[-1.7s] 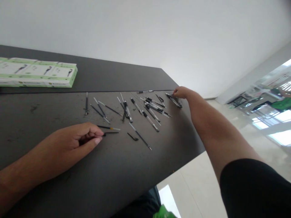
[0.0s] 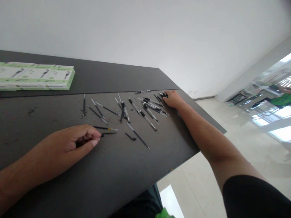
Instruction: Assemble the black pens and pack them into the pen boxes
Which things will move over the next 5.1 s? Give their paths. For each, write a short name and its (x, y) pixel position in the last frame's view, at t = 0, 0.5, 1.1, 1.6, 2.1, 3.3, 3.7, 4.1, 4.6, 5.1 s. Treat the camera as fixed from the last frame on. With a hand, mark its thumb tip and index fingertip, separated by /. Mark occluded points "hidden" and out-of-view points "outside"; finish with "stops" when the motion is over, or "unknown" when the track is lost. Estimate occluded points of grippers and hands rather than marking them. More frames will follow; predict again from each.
left hand: (98, 141)/(98, 140) (97, 141)/(97, 140) (95, 142)/(95, 140) (95, 143)/(96, 142) (93, 144)/(94, 141) (96, 143)/(95, 142) unknown
right hand: (163, 97)/(164, 92) (165, 99)/(163, 93) (167, 96)/(161, 92) (167, 97)/(160, 92) (163, 95)/(159, 92) (163, 94)/(161, 91) (165, 93)/(162, 90) (162, 95)/(162, 95) (155, 105)/(153, 103) (153, 108)/(151, 106)

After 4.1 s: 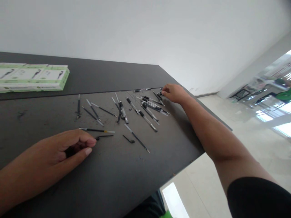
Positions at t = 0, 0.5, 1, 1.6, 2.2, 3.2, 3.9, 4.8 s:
small bunch of clear pen barrels: (152, 100) (152, 100) (150, 100) (152, 98) (158, 88) (169, 96) (170, 95) hidden
right hand: (162, 93)/(162, 92) (155, 104)/(153, 102) (153, 107)/(151, 105) (156, 101)/(155, 102) (159, 92)/(159, 95) (174, 99)/(170, 96) (174, 96)/(171, 94) (158, 104)/(156, 100)

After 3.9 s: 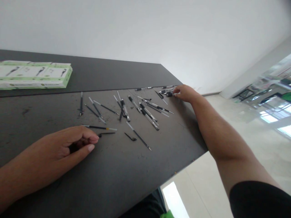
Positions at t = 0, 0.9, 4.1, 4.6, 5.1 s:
clear pen barrel with black grip: (156, 105) (156, 105) (172, 96) stops
bunch of clear pen barrels with black grips: (150, 116) (150, 116) (150, 116) (150, 116) (144, 113)
right hand: (176, 95)/(173, 93) (160, 103)/(158, 99) (174, 96)/(173, 95) (153, 107)/(150, 106) (149, 119)/(144, 111)

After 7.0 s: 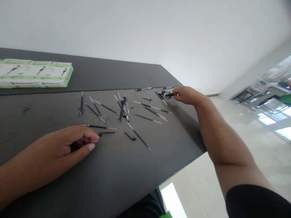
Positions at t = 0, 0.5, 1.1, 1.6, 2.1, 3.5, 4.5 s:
black ink refill: (161, 98) (161, 98) (161, 98) (161, 98) (161, 98) (158, 106) hidden
left hand: (93, 143)/(94, 142) (93, 143)/(94, 142) (93, 143)/(94, 142) (92, 143)/(93, 142) (92, 142)/(93, 142) (93, 144)/(95, 142) (99, 143)/(103, 141)
right hand: (174, 96)/(171, 97) (177, 100)/(174, 98) (177, 99)/(175, 100) (175, 100)/(172, 98) (168, 101)/(165, 100) (170, 110)/(164, 109) (130, 107)/(129, 100)

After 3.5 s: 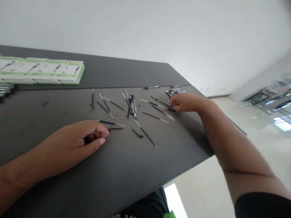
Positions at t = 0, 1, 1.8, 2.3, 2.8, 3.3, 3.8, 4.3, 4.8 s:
few clear pen barrels with black grips: (133, 107) (135, 106) (149, 86) (181, 97) (182, 98) (183, 100) (182, 98) (180, 98) (177, 96)
left hand: (103, 138)/(104, 137) (108, 137)/(112, 136) (109, 137)/(111, 137) (108, 138)/(111, 136) (108, 138)/(109, 135) stops
right hand: (177, 109)/(171, 108) (137, 104)/(136, 98) (152, 91)/(150, 90) (184, 101)/(180, 100) (183, 100)/(181, 97) (186, 102)/(184, 100) (183, 101)/(182, 99) (184, 102)/(182, 99) (181, 98)/(180, 97)

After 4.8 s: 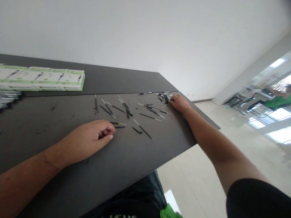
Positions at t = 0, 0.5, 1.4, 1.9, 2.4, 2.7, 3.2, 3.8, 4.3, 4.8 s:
clear pen barrel with black grip: (145, 93) (145, 93) (145, 93) (143, 93) (148, 92) (166, 99) (169, 100) (166, 100) hidden hidden
black pen cap: (160, 99) (160, 99) (160, 99) (160, 99) (160, 99) (160, 99) (160, 99) (160, 99) (159, 101) (150, 105)
right hand: (171, 102)/(170, 101) (171, 101)/(169, 100) (170, 97)/(168, 96) (148, 95)/(145, 93) (150, 93)/(148, 92) (170, 99)/(168, 98) (172, 102)/(170, 101) (168, 99)/(166, 98) (162, 101)/(159, 101) (152, 103)/(148, 103)

